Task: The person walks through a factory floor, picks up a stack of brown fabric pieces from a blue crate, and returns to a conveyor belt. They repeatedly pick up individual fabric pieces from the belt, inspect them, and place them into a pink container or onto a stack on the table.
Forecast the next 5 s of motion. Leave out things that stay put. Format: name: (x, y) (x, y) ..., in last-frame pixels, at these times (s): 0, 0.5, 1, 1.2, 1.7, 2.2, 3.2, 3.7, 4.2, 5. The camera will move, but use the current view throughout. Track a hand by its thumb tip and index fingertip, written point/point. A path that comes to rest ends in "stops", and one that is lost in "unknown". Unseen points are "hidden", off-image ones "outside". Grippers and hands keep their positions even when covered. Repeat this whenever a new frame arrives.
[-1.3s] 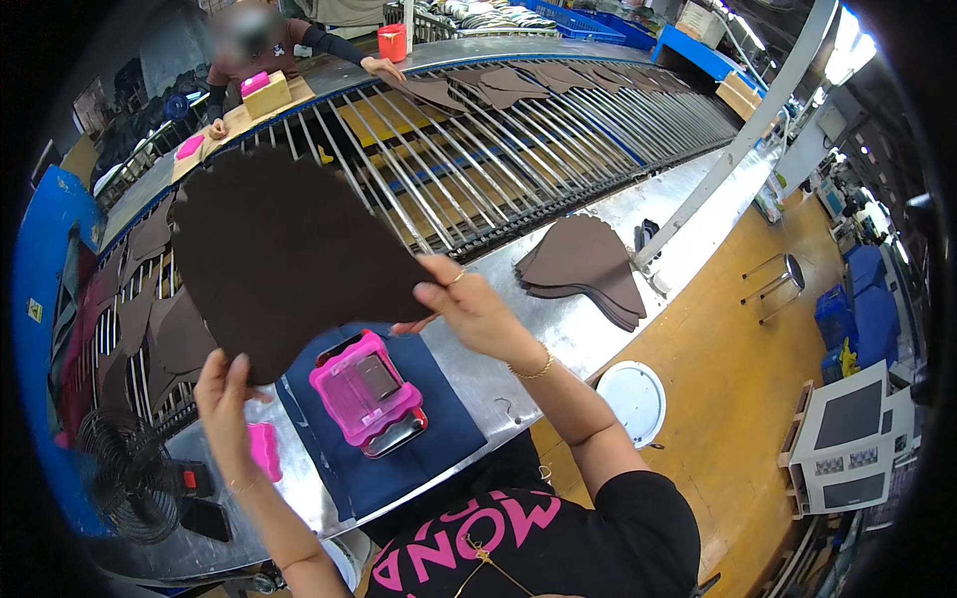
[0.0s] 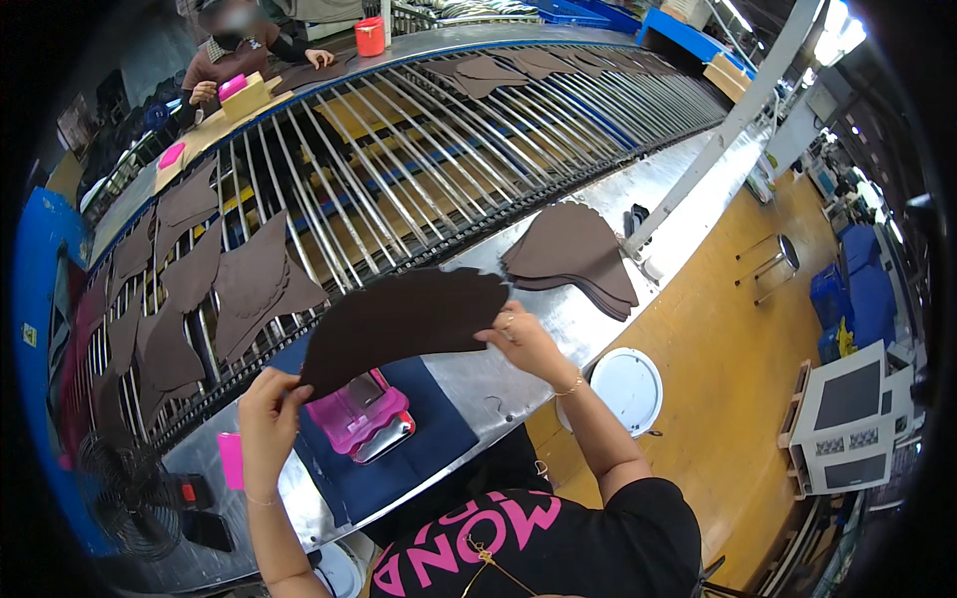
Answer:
brown scalloped fabric piece: (404, 321) (522, 253) (290, 219) (270, 255) (251, 281) stops
brown scalloped fabric piece: (571, 247) (571, 247) (571, 247) (571, 247) (571, 247) (572, 242) (259, 274) (320, 344) (520, 298) (346, 216)
left hand: (303, 391)/(299, 388) (453, 251)/(441, 211) (246, 238)/(242, 232) (233, 269)/(229, 267) (235, 274)/(219, 261) (234, 302)/(217, 278) (169, 390)/(169, 378) (240, 425)/(239, 414) (380, 346)/(376, 334) (237, 418)/(216, 391)
right hand: (482, 336)/(482, 334) (624, 250)/(617, 241) (626, 246)/(627, 239) (626, 265)/(636, 258) (618, 269)/(637, 252) (601, 271)/(630, 264) (367, 347)/(362, 327) (411, 343)/(403, 336) (563, 298)/(563, 294) (355, 247)/(357, 244)

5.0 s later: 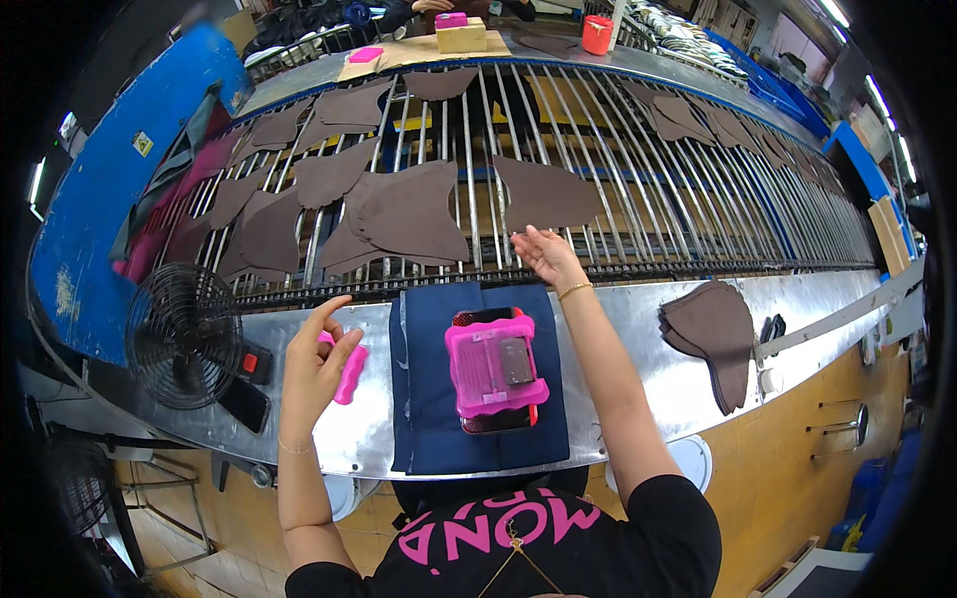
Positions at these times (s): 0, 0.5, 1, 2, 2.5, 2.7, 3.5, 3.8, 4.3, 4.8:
brown scalloped fabric piece: (715, 321) (718, 319) (727, 325) (397, 290) (523, 317) (597, 334) (539, 203) (561, 229) stops
brown scalloped fabric piece: hidden hidden hidden (716, 327) (716, 327) (716, 327) (716, 327) (716, 327) (713, 324) (711, 293)
left hand: (359, 336)/(350, 300) (397, 328)/(390, 290) (418, 333)/(412, 289) (282, 346)/(282, 333) (393, 351)/(394, 337) (463, 349)/(464, 335) (477, 238)/(468, 234) (465, 240)/(457, 232) (370, 272)/(372, 264) (419, 297)/(417, 277)
right hand: (531, 231)/(533, 229) (721, 356)/(741, 362) (739, 361)/(748, 345) (506, 349)/(509, 325) (583, 362)/(590, 354) (628, 373)/(630, 364) (593, 229)/(599, 221) (645, 259)/(657, 249) (720, 367)/(740, 371) (733, 344)/(741, 308)

